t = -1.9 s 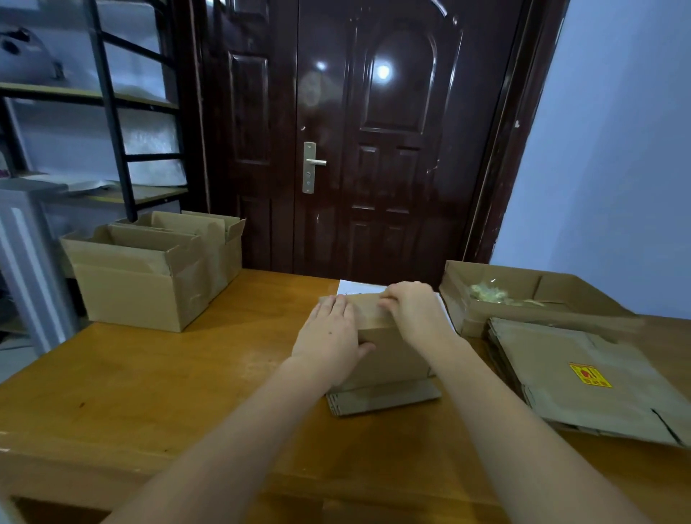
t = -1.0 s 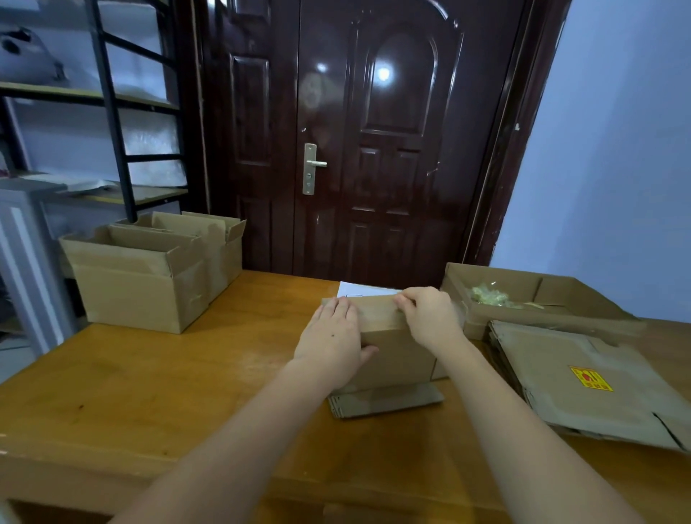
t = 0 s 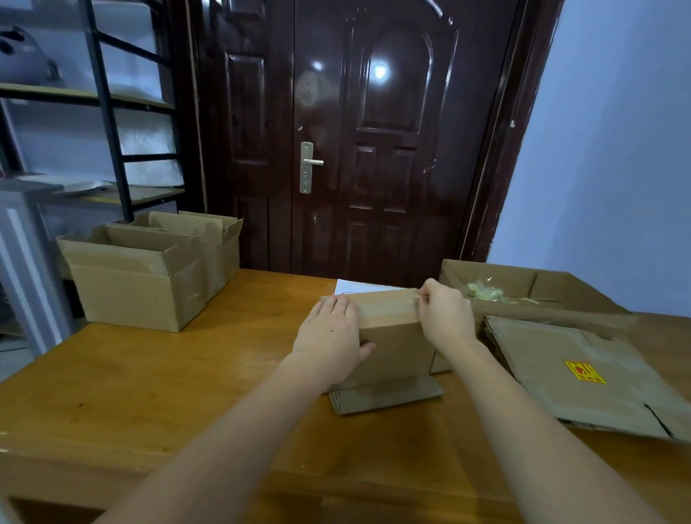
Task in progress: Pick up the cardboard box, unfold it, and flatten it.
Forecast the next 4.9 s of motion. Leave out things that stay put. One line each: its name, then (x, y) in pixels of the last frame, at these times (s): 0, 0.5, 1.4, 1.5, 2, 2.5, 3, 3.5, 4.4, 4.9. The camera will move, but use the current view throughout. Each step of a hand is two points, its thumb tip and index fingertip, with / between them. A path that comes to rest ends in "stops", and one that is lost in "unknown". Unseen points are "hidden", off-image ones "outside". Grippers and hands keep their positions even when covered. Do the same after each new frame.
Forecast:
small brown cardboard box: (380, 346) (370, 362) (368, 361) (370, 362) (370, 364) (370, 364) (371, 363) (372, 363) (365, 373) (365, 372)
strip of clear packing tape: (387, 304) (409, 306) (415, 304) (414, 304) (416, 308) (419, 305) (425, 307) (424, 308) (434, 299) (418, 314)
left hand: (375, 338)/(354, 295) (409, 339)/(378, 291) (411, 343)/(380, 297) (410, 344)/(381, 298) (411, 342)/(379, 299) (409, 343)/(379, 300) (410, 346)/(385, 295) (411, 346)/(385, 295) (401, 367)/(395, 305) (404, 366)/(396, 307)
right hand: (423, 292)/(422, 296) (399, 309)/(405, 313) (415, 298)/(414, 303) (410, 299)/(408, 300) (420, 311)/(428, 322) (433, 311)/(430, 310) (432, 306)/(424, 311) (432, 323)/(427, 306) (426, 297)/(425, 291) (407, 317)/(409, 309)

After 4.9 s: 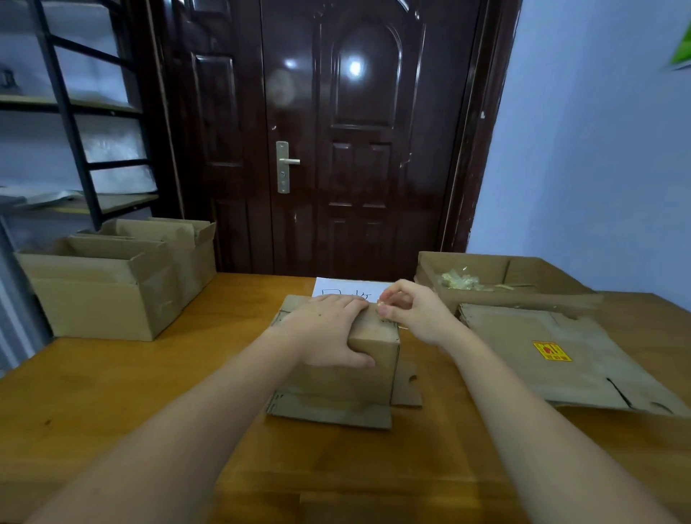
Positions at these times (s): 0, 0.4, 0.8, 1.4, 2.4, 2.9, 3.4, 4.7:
small brown cardboard box: (340, 367) (340, 368) (341, 367) (341, 369) (360, 356) (359, 356) (357, 357) (353, 354)
strip of clear packing tape: (382, 307) (399, 284) (375, 303) (391, 305) (444, 274) (443, 268) hidden hidden
left hand: (376, 358)/(368, 301) (376, 359)/(368, 300) (376, 359)/(368, 301) (375, 360)/(367, 301) (400, 343)/(379, 294) (401, 344)/(381, 294) (401, 344)/(379, 294) (364, 339)/(343, 304)
right hand: (378, 310)/(381, 302) (388, 292)/(392, 271) (369, 304)/(367, 301) (393, 310)/(380, 299) (450, 265)/(452, 272) (441, 269)/(447, 295) (443, 275)/(445, 284) (368, 321)/(379, 308)

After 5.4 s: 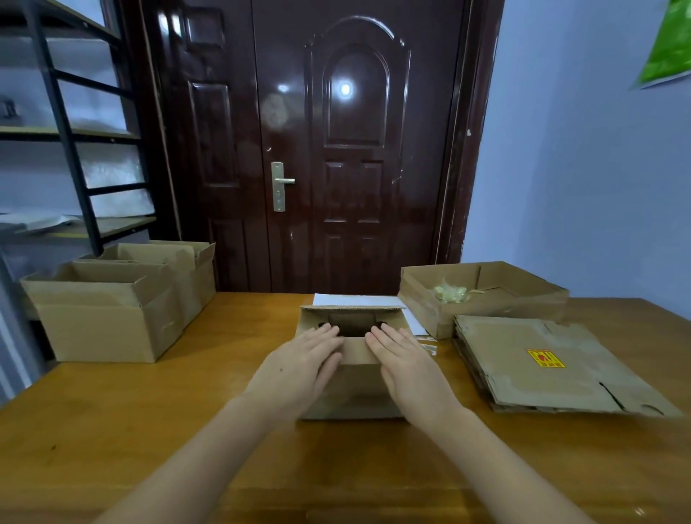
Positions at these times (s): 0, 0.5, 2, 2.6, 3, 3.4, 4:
small brown cardboard box: (354, 367) (351, 362) (353, 356) stops
left hand: (342, 353)/(345, 332) (349, 348)/(318, 297) (341, 315)/(316, 290) (333, 318)/(310, 292) (334, 318)/(313, 293) (334, 319)/(317, 296) (298, 328)/(264, 296)
right hand: (383, 355)/(366, 326) (359, 353)/(365, 316) (348, 332)/(361, 306) (341, 341)/(360, 314) (381, 339)/(393, 308) (385, 336)/(401, 304) (397, 315)/(417, 289)

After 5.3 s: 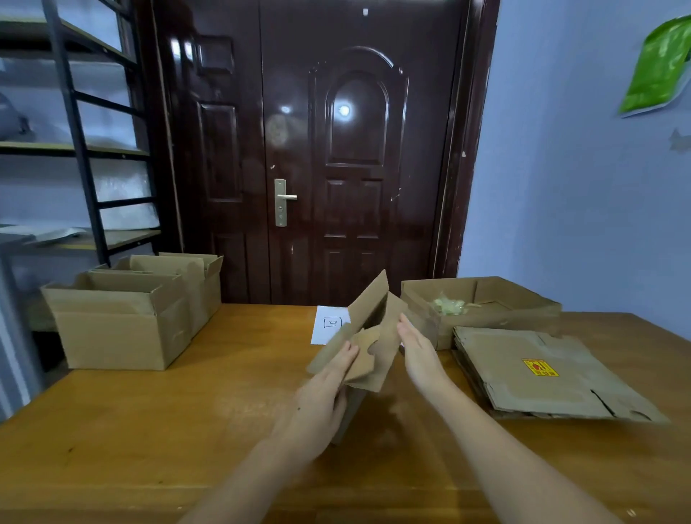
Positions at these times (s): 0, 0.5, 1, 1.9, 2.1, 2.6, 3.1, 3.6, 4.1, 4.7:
small brown cardboard box: (363, 351) (359, 364) (372, 365) (373, 382) (366, 389) (358, 399) (342, 403) (350, 389) (348, 394) (461, 325)
left hand: (345, 393)/(359, 345) (382, 425)/(402, 380) (331, 338)/(299, 314) (330, 370)/(312, 327) (331, 376)/(319, 337) (326, 383)/(320, 370) (345, 427)/(341, 390) (341, 393)/(324, 367) (330, 395)/(286, 373) (420, 341)/(383, 305)
right hand: (399, 322)/(401, 312) (389, 344)/(394, 313) (404, 354)/(414, 309) (392, 357)/(414, 322) (388, 368)/(395, 336) (370, 391)/(374, 370) (360, 401)/(397, 392) (359, 398)/(366, 375) (356, 401)/(398, 374) (457, 335)/(485, 291)

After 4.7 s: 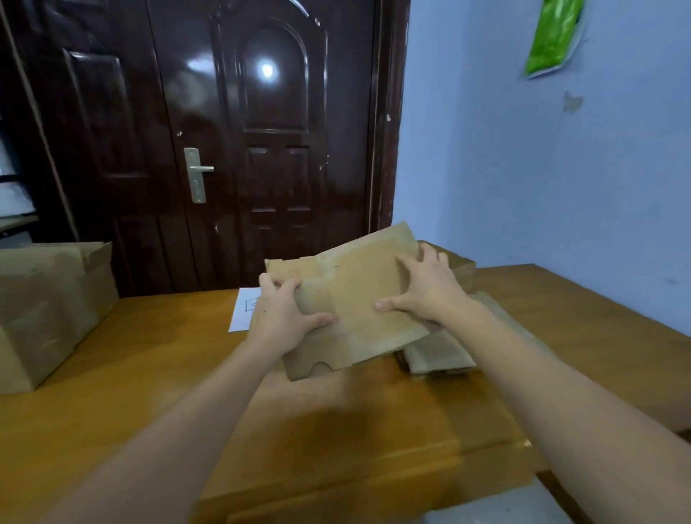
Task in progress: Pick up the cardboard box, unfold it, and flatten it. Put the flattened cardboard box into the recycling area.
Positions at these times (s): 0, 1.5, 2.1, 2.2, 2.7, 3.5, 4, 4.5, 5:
small brown cardboard box: (345, 303) (450, 329) (447, 316) stops
small brown cardboard box: (32, 322) (32, 322) (32, 322) (32, 322) (32, 322) outside (201, 339) (232, 335) (236, 335)
left hand: (335, 317)/(297, 282) (433, 330)/(407, 308) (295, 316)/(288, 283) (242, 317)/(234, 281) outside (54, 323)/(33, 297) (191, 304)/(166, 281) (246, 341)/(212, 287) (239, 333)/(213, 291)
right hand: (372, 305)/(400, 257) (478, 326)/(485, 314) (313, 309)/(313, 275) (256, 311)/(258, 276) outside (74, 315)/(79, 323) (277, 314)/(281, 320) (264, 319)/(269, 278) (268, 325)/(270, 285)

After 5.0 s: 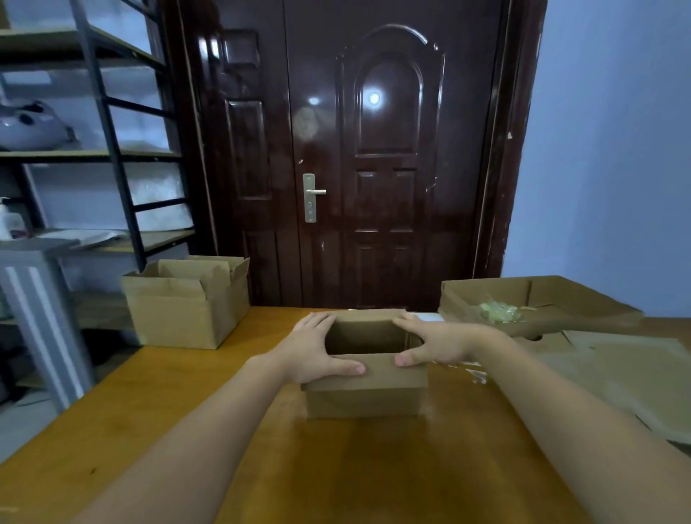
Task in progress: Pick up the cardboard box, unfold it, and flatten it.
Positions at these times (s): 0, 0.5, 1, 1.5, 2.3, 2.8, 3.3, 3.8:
small brown cardboard box: (365, 367) (363, 371) (362, 363) (363, 359) (373, 351) (366, 402) (359, 415) (380, 414)
left hand: (367, 365)/(337, 314) (369, 362)/(337, 319) (310, 345)/(266, 318) (330, 420)/(304, 359) (353, 397)/(319, 298) (349, 400)/(323, 343) (364, 434)/(336, 374) (393, 441)/(396, 389)
right hand: (393, 360)/(392, 314) (392, 353)/(399, 320) (422, 327)/(440, 300) (407, 416)/(416, 365) (397, 368)/(437, 291) (403, 349)/(406, 330) (367, 410)/(368, 375) (426, 412)/(409, 375)

